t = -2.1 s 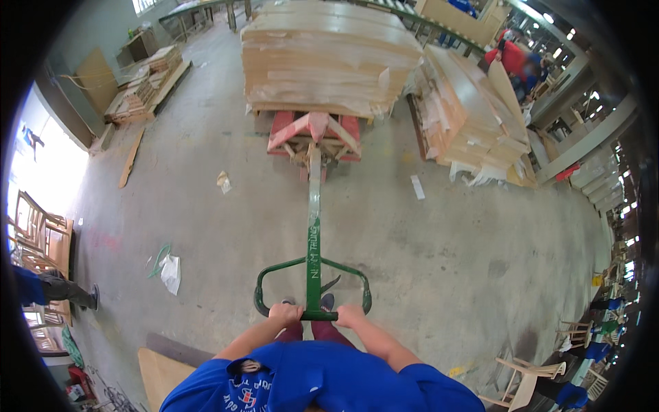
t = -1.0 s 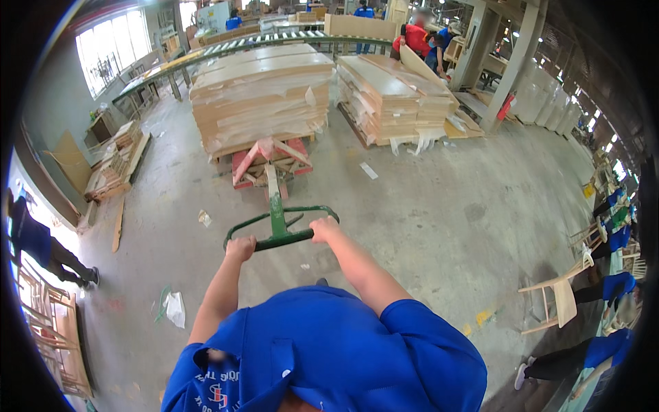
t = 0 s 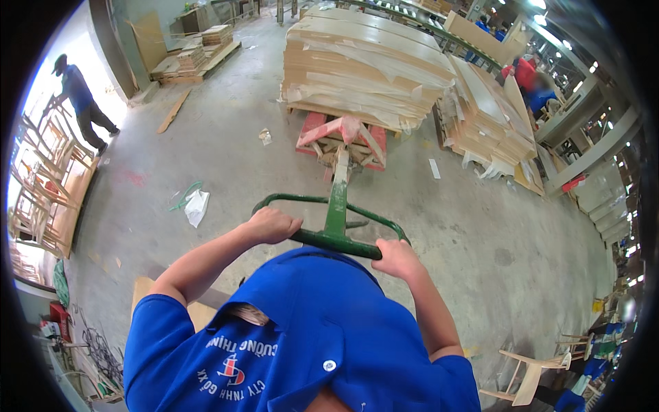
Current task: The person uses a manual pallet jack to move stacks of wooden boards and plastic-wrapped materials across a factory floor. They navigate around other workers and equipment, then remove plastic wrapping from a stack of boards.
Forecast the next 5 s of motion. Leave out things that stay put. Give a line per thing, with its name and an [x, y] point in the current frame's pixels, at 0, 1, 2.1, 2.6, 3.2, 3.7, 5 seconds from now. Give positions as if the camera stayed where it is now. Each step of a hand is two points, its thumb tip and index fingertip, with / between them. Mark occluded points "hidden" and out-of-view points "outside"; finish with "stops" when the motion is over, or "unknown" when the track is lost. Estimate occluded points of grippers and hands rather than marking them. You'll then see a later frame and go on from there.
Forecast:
red pallet jack with green handle: [342, 157] [347, 107] [330, 66] [376, 62] [442, 75] [468, 90] [474, 81]
pallet of wooden boards with plastic sheets: [362, 70] [369, 36] [353, 28] [374, 28] [433, 42] [459, 53] [462, 43]
left hand: [292, 224]/[288, 222] [260, 55]/[272, 58] [312, 50]/[308, 44] [363, 48]/[359, 42] [406, 53]/[403, 50] [434, 55]/[431, 52] [434, 42]/[431, 40]
right hand: [377, 259]/[384, 250] [455, 107]/[442, 109] [388, 164]/[400, 178] [416, 137]/[428, 163] [507, 132]/[498, 150] [536, 138]/[528, 144] [506, 74]/[499, 75]

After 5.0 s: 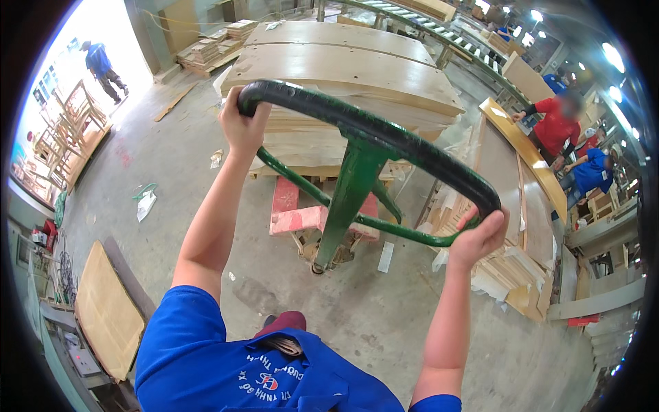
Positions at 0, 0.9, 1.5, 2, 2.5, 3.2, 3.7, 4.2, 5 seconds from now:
red pallet jack with green handle: [324, 229] [388, 115] [360, 71] [298, 51] [264, 41] [233, 35] [216, 39] [197, 50] [179, 51]
pallet of wooden boards with plastic sheets: [340, 88] [384, 38] [369, 22] [318, 7] [289, 2] outside [232, 4] [211, 13] [192, 19]
left hand: [265, 98]/[256, 93] [307, 75]/[304, 80] [270, 49]/[266, 54] [254, 26]/[251, 32] [248, 16]/[246, 21] [235, 5]/[239, 11] [222, 12]/[222, 19] [198, 26]/[202, 30] [169, 57]/[171, 61]
right hand: [503, 211]/[484, 202] [464, 61]/[449, 67] [381, 10]/[374, 19] outside/[337, 6] outside outside [259, 14]/[257, 17] [216, 36]/[215, 40] [168, 74]/[167, 77]

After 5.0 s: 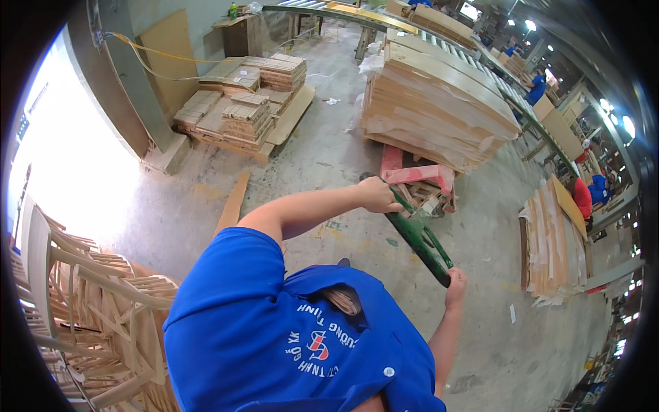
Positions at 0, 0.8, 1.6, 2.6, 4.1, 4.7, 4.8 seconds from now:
red pallet jack with green handle: [420, 194] [417, 171] [471, 225] [452, 397] [421, 393] [434, 353] [437, 343]
pallet of wooden boards with plastic sheets: [435, 103] [423, 72] [519, 123] [551, 323] [510, 226] [498, 194] [503, 194]
left hand: [401, 209]/[383, 207] [455, 77]/[439, 86] [467, 109]/[436, 117] outside [428, 359]/[426, 354] [463, 285]/[464, 276] [475, 272]/[480, 257]
right hand: [454, 270]/[451, 277] [544, 212]/[539, 210] [567, 253]/[540, 264] outside [567, 393]/[551, 387] unknown

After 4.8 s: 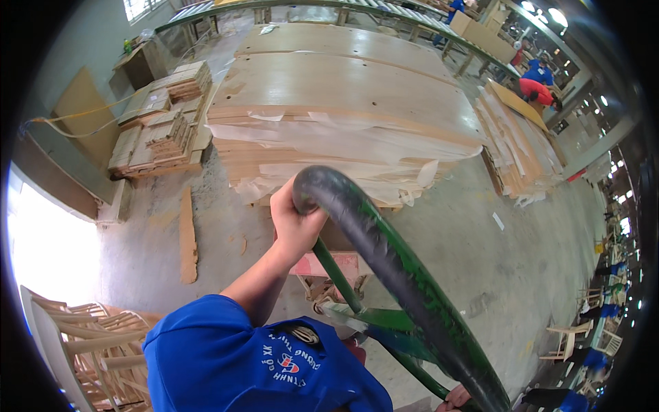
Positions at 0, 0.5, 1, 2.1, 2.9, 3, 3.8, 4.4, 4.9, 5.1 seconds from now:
red pallet jack with green handle: [332, 276] [366, 249] [442, 223] [460, 122] [456, 122] [459, 124] [499, 194] [516, 186] [508, 162] [496, 150]
pallet of wooden boards with plastic sheets: [345, 115] [361, 109] [427, 105] [440, 45] [441, 42] [444, 44] [509, 120] [519, 117] [497, 87] [480, 76]
left hand: [329, 199]/[325, 184] [402, 153]/[397, 148] [411, 185]/[410, 179] [453, 145]/[432, 150] [449, 149]/[431, 155] [447, 145]/[431, 151] [471, 262]/[480, 255] [515, 289]/[514, 279] [492, 244]/[485, 226] [489, 249]/[473, 224]
right hand: outside/[479, 402] [539, 367]/[515, 336] [562, 252]/[545, 241] [485, 74]/[470, 82] [466, 63]/[454, 75] [466, 62]/[453, 74] [525, 145]/[517, 154] [539, 167]/[532, 179] [505, 102]/[493, 111] [501, 96]/[485, 101]

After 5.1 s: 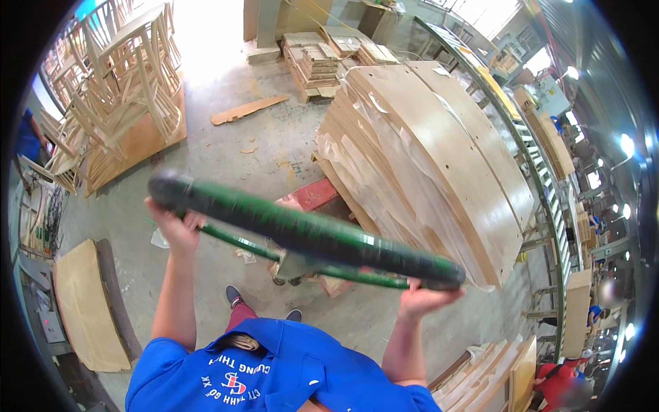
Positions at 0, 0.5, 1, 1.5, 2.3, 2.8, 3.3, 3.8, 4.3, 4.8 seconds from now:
red pallet jack with green handle: [304, 252] [312, 198] [297, 187] [264, 160] [176, 152] [150, 155] [184, 105] [221, 95] [245, 85] [259, 81]
pallet of wooden boards with plastic sheets: [424, 170] [400, 141] [402, 141] [369, 118] [229, 87] [178, 106] [234, 59] [300, 48] [412, 168] [412, 168]
left hand: [142, 200]/[179, 202] [174, 222]/[180, 222] [171, 164]/[211, 168] [209, 67]/[234, 82] [179, 69]/[181, 90] [131, 127]/[130, 145] [200, 52]/[200, 73] [225, 57]/[235, 68] [214, 58]/[219, 74] [215, 49]/[216, 64]
right hand: [467, 285]/[438, 261] [484, 262]/[446, 231] [462, 142]/[426, 140] [438, 104]/[409, 108] [235, 241]/[223, 222] [140, 290]/[140, 276] [223, 219]/[221, 197] [277, 224]/[281, 201] [263, 243]/[281, 215] [249, 222]/[262, 199]

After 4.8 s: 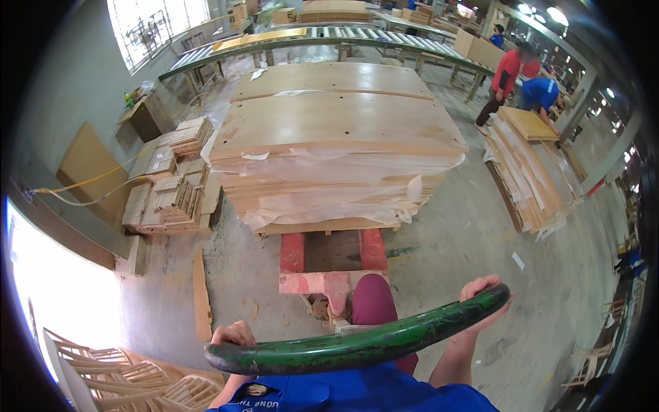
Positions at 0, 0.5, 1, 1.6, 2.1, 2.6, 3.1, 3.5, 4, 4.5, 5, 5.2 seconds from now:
red pallet jack with green handle: [332, 288] [363, 291] [386, 319] [430, 356] [452, 369] [475, 383] [522, 373] [549, 362] [542, 374] [558, 364] [585, 349] [609, 334]
left hand: [218, 345]/[237, 344] [203, 346]/[218, 342] [200, 352]/[218, 331] [138, 301]/[162, 297] outside outside outside [541, 411]/outside [535, 396]/[522, 409] [550, 400]/[541, 409] [568, 362]/[562, 367] [579, 343]/[574, 346]
right hand: [515, 292]/[483, 289] [511, 304]/[478, 296] [507, 334]/[475, 326] [465, 388]/[433, 383] [495, 411]/[471, 411] outside [528, 411]/[524, 402] [553, 384]/[548, 376] [543, 378]/[537, 371] [560, 378]/[556, 374] [590, 360]/[588, 358] unknown

